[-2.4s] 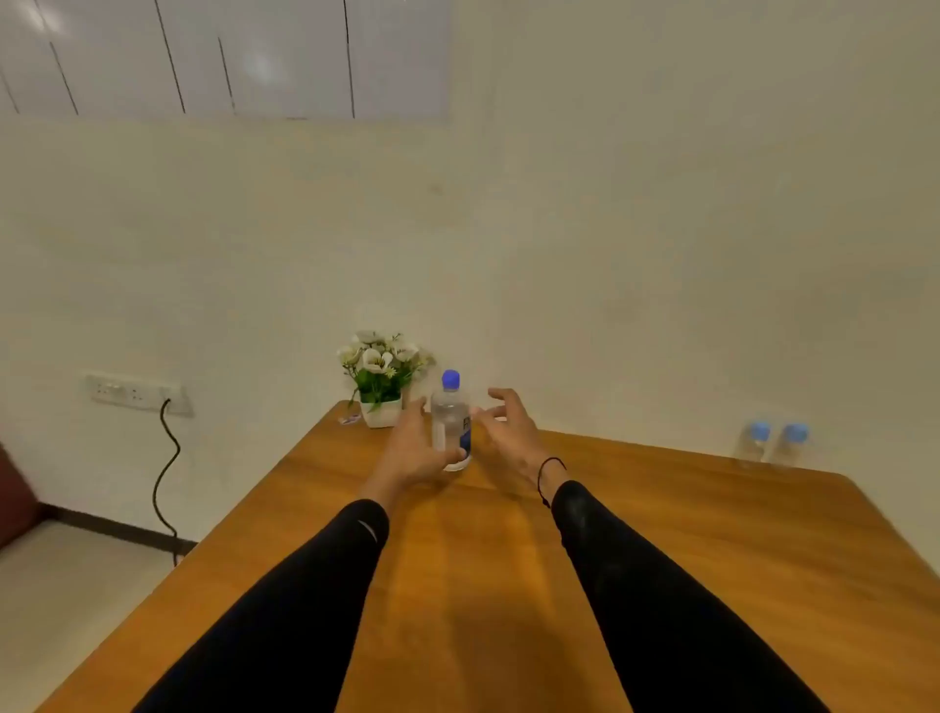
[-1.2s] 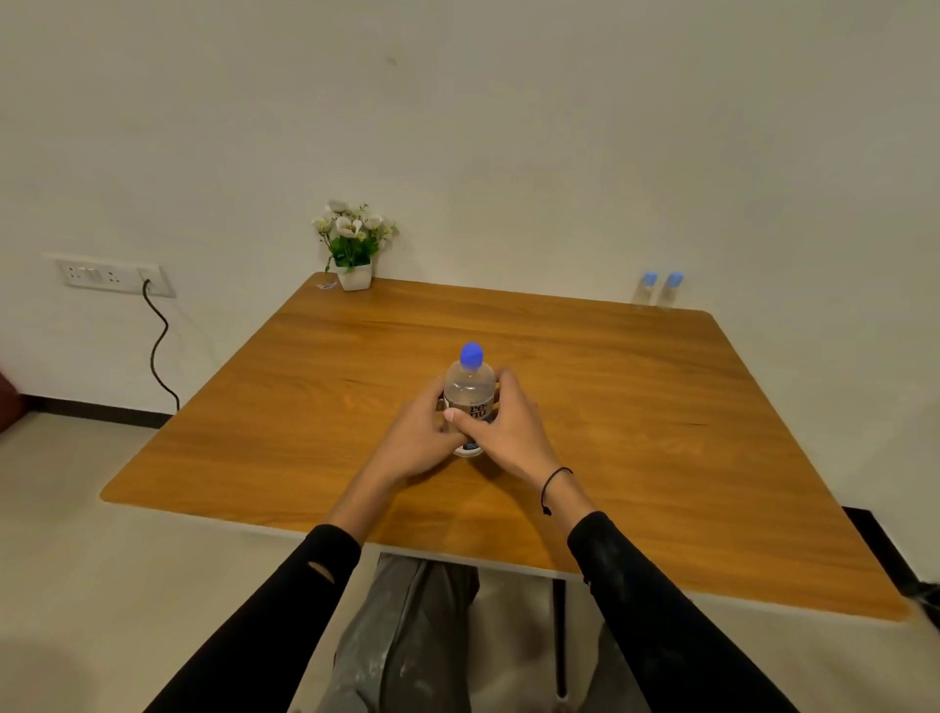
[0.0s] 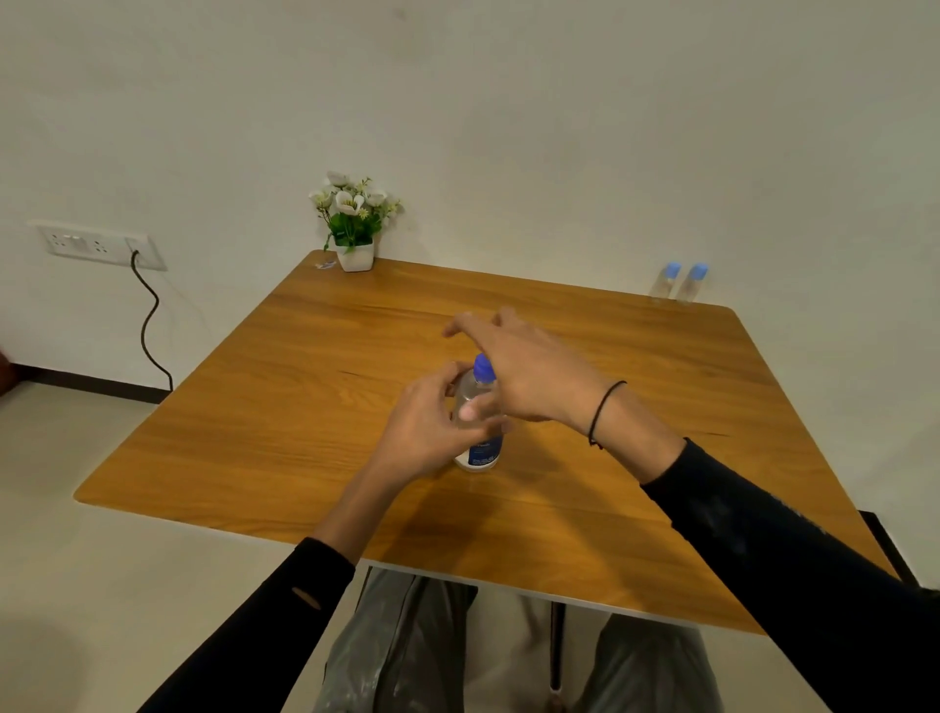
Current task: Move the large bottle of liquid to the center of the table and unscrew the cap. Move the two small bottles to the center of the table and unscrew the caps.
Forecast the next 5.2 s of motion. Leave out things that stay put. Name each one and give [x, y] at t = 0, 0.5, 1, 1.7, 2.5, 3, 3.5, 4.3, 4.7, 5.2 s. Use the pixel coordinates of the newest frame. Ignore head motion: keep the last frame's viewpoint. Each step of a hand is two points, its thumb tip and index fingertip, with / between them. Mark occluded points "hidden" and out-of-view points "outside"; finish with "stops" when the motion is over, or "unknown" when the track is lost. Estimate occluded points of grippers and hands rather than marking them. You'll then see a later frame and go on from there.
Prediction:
large clear bottle with blue label: [479, 423] [478, 423] [478, 424] [478, 423] [478, 416] [473, 410] [470, 401] stops
dark blue bottle cap: [483, 368] [484, 360] [484, 368] [484, 366] [507, 344] [534, 428] [541, 433] stops
small clear bottle: [664, 288] [664, 288] [664, 288] [664, 288] [664, 288] [664, 288] [664, 288] [664, 288] [665, 285] [650, 349]
small light blue cap: [671, 271] [671, 271] [671, 271] [671, 271] [671, 271] [671, 271] [671, 271] [671, 271] [672, 268] [658, 325]
left hand: [511, 419]/[484, 373] [517, 420]/[488, 378] [513, 421]/[487, 373] [511, 422]/[489, 377] [507, 422]/[489, 363] [486, 422]/[472, 352] [528, 446]/[522, 459] [655, 307]/[649, 302] [637, 308]/[639, 305] [656, 355]/[639, 333]
right hand: [458, 409]/[449, 343] [458, 367]/[476, 348] [458, 392]/[451, 346] [451, 400]/[461, 341] [493, 353]/[471, 325] [534, 432]/[539, 429] [559, 432]/[582, 400] [659, 323]/[681, 313] [656, 284]/[679, 287] [642, 350]/[656, 351]

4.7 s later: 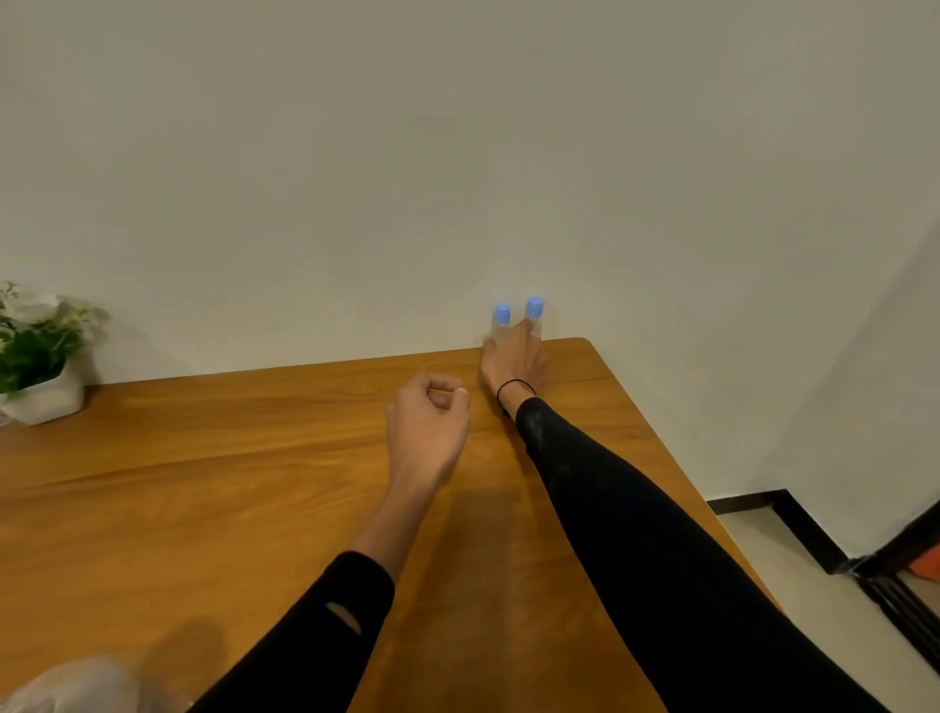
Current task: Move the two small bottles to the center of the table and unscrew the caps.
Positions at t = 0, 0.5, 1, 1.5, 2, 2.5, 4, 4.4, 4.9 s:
small clear bottle: [501, 334] [469, 465] outside outside stops
small clear bottle: [533, 326] [533, 326] [533, 326] [533, 326] [531, 329] [542, 373] outside outside outside
small light blue cap: [502, 313] [466, 431] [419, 691] [410, 696] stops
small light blue cap: [535, 307] [535, 307] [535, 307] [535, 307] [534, 308] [544, 346] outside outside outside
left hand: [457, 388]/[457, 383] [466, 491]/[439, 454] outside/[407, 674] [421, 462]/[433, 439] [502, 413]/[485, 368] [486, 439]/[469, 400] outside outside outside
right hand: [490, 336]/[519, 332] [457, 469]/[478, 465] outside [512, 515]/[531, 488] [522, 327]/[552, 322] [536, 371]/[550, 377] outside outside outside

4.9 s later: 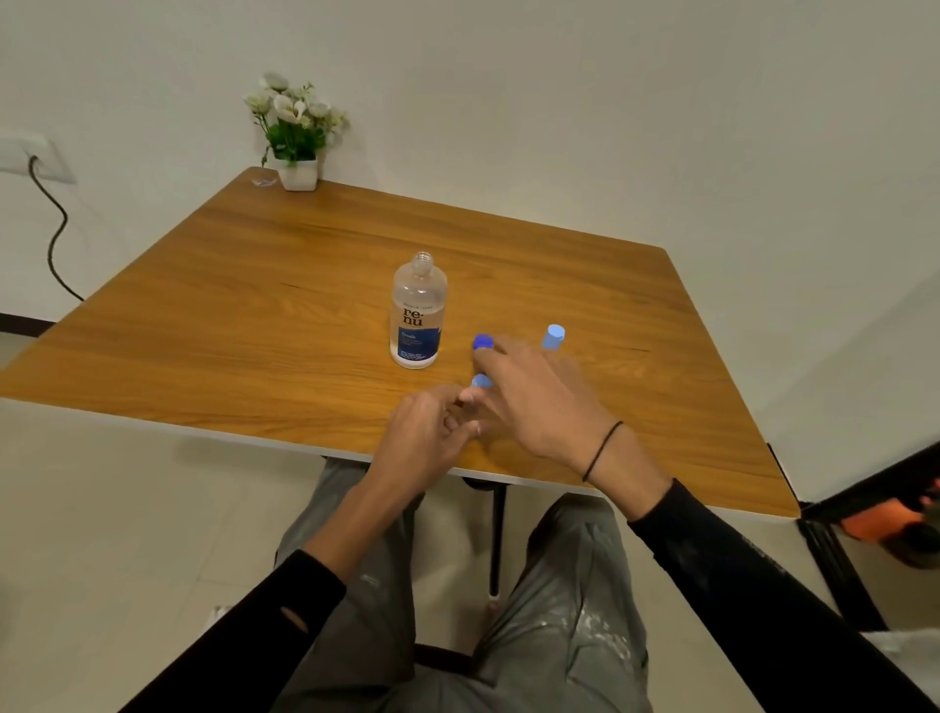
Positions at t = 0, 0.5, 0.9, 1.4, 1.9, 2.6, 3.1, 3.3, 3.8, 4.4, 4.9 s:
small clear bottle: [546, 353] [546, 353] [546, 353] [546, 353] [546, 353] [514, 391] [514, 398] [508, 401] [521, 388] [491, 365] [366, 304]
small clear bottle: [470, 409] [468, 410] [452, 394] [452, 384] [421, 383] stops
small light blue cap: [554, 337] [554, 337] [554, 337] [554, 337] [554, 337] [531, 366] [534, 374] [532, 376] [590, 349] [590, 359] [582, 356]
small light blue cap: [482, 382] [482, 387] [584, 286] [564, 331] stops
left hand: [484, 423]/[479, 413] [484, 423]/[479, 398] [464, 411]/[465, 384] [462, 401]/[465, 372] [436, 398]/[424, 374] [522, 399]/[504, 372] [515, 402]/[516, 392] [514, 404]/[516, 391] [534, 392]/[525, 373] [509, 373]/[491, 353] [380, 313]/[364, 298]
right hand: [464, 392]/[487, 378] [490, 406]/[468, 394] [586, 284]/[566, 277] [557, 347]/[579, 322] [574, 295]/[592, 279] [507, 368]/[522, 365] [510, 372]/[528, 366] [507, 410]/[498, 337] [580, 350]/[591, 345] [579, 363]/[613, 336] [400, 328]/[437, 262]

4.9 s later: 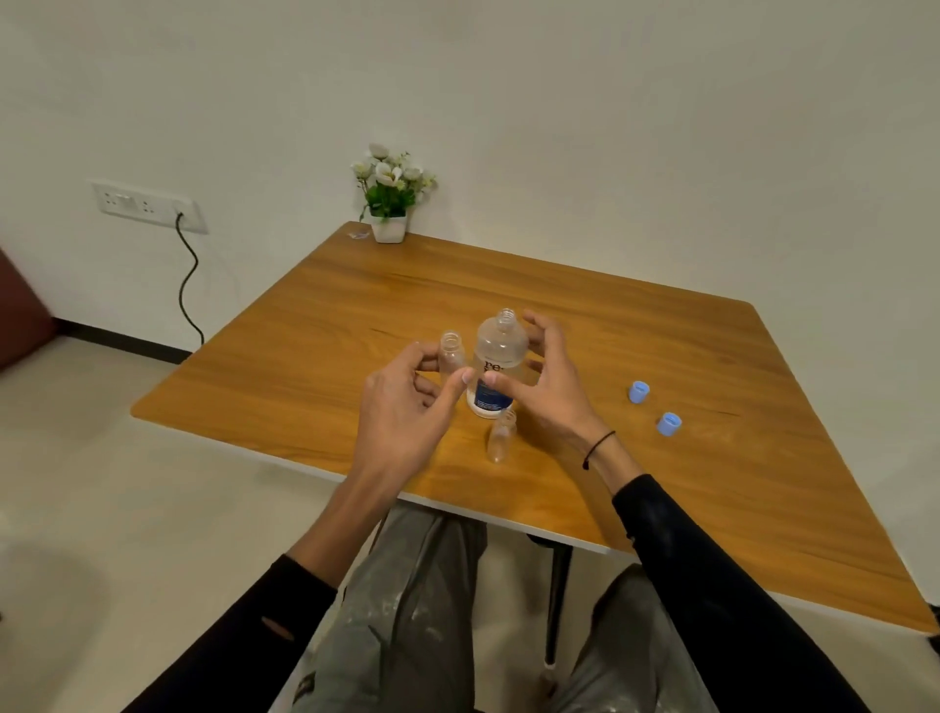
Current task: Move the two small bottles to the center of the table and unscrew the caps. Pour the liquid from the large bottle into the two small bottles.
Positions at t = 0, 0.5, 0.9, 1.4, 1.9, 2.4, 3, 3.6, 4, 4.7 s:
large clear bottle with blue label: [498, 363] [506, 324] [510, 325] [514, 321] [516, 318] [520, 316] stops
small clear bottle: [451, 356] [450, 333] stops
left hand: [466, 367]/[452, 352] [465, 341]/[446, 314] [475, 344]/[456, 317] [473, 348]/[457, 320] stops
right hand: [481, 379]/[518, 317] [480, 352]/[501, 292] [496, 351]/[503, 293] [510, 350]/[507, 290] [515, 342]/[508, 287] [521, 339]/[510, 286] [522, 337]/[510, 285] stops

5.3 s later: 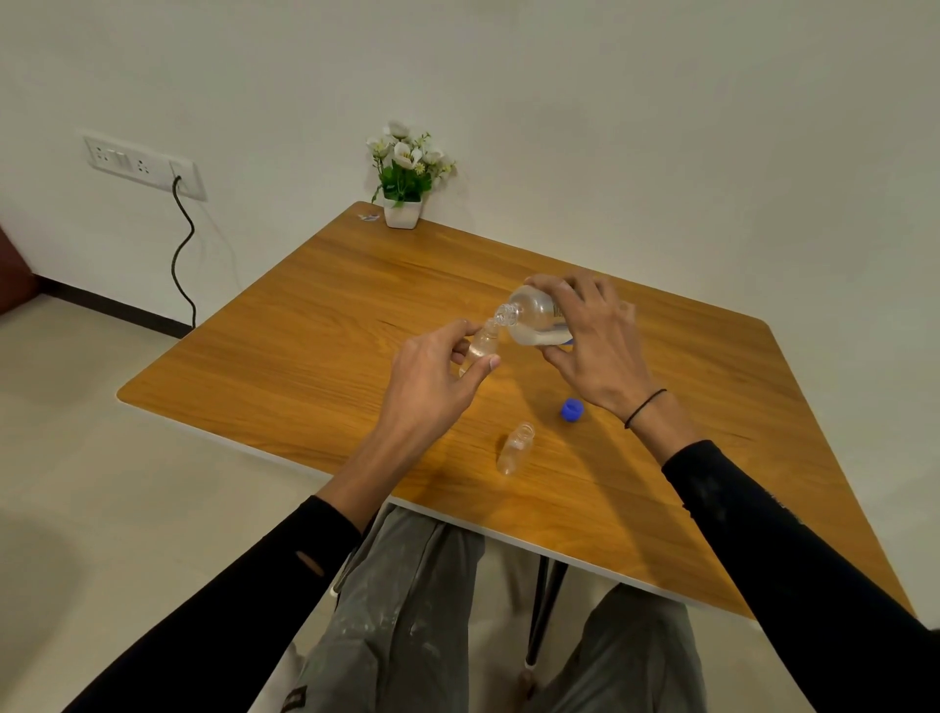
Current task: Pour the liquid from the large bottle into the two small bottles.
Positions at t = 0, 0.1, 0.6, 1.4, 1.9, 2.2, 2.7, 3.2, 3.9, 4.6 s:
large clear bottle with blue label: [542, 318] [540, 319] [539, 326] [568, 337] [598, 359] [606, 364] [607, 364] [610, 359] stops
small clear bottle: [483, 343] [482, 340] [478, 342] [479, 373] [494, 376] stops
small clear bottle: [515, 450] [515, 450] [515, 450] [515, 450] [519, 439] [539, 379] [547, 381] stops
left hand: [499, 354]/[486, 322] [499, 351]/[487, 320] [491, 352]/[475, 324] [467, 394]/[448, 366] [534, 444]/[523, 420] [552, 388]/[542, 374] [564, 390]/[550, 372] stops
right hand: [541, 341]/[536, 284] [534, 345]/[536, 285] [506, 349]/[542, 291] [532, 345]/[579, 306] [560, 366]/[608, 326] [574, 392]/[606, 333] [597, 391]/[606, 330] [605, 386]/[609, 325] [612, 378]/[607, 326] [614, 373]/[609, 320]

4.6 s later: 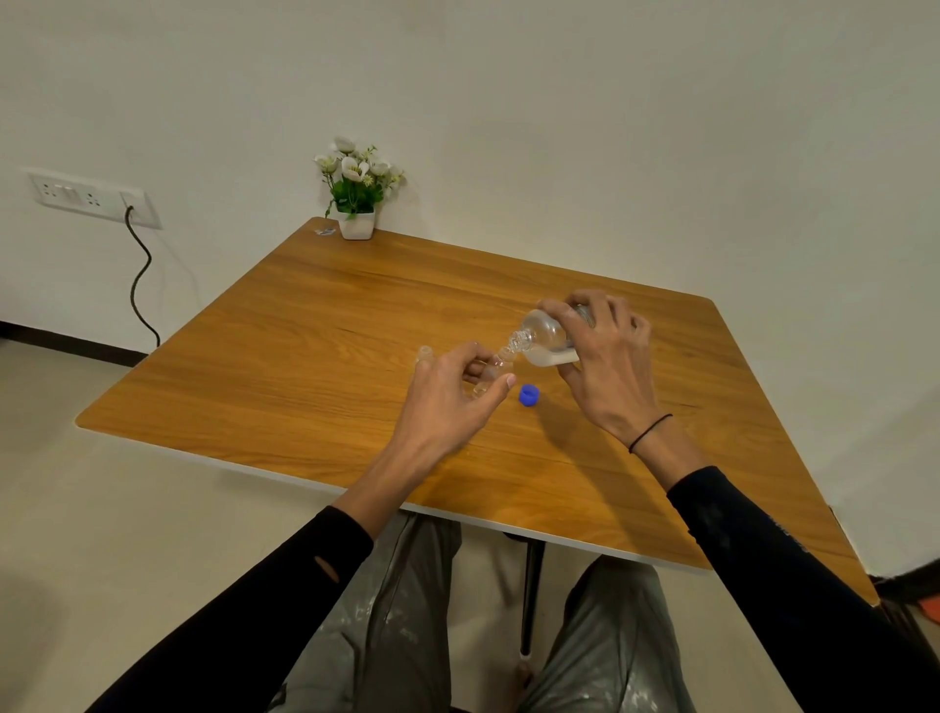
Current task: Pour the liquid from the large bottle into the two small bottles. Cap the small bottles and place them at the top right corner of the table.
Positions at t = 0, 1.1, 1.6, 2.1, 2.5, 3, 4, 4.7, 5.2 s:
large clear bottle with blue label: [554, 337] [553, 331] [553, 329] [553, 329] [547, 332] [546, 320] [524, 317] stops
small clear bottle: [495, 368] [494, 366] [495, 365] [495, 364] [492, 361] [483, 392] [495, 401] stops
left hand: [511, 374]/[497, 360] [513, 370]/[496, 357] [516, 369]/[498, 355] [517, 368]/[500, 357] [512, 362]/[498, 346] [496, 399]/[487, 380] [500, 420]/[495, 391] [501, 418]/[497, 394] [504, 418]/[501, 397]
right hand: [559, 355]/[548, 305] [561, 346]/[548, 300] [562, 346]/[550, 298] [563, 343]/[549, 296] [545, 360]/[550, 299] [512, 324]/[559, 290] [606, 382]/[595, 379] [504, 390]/[522, 373] [494, 400]/[498, 374]

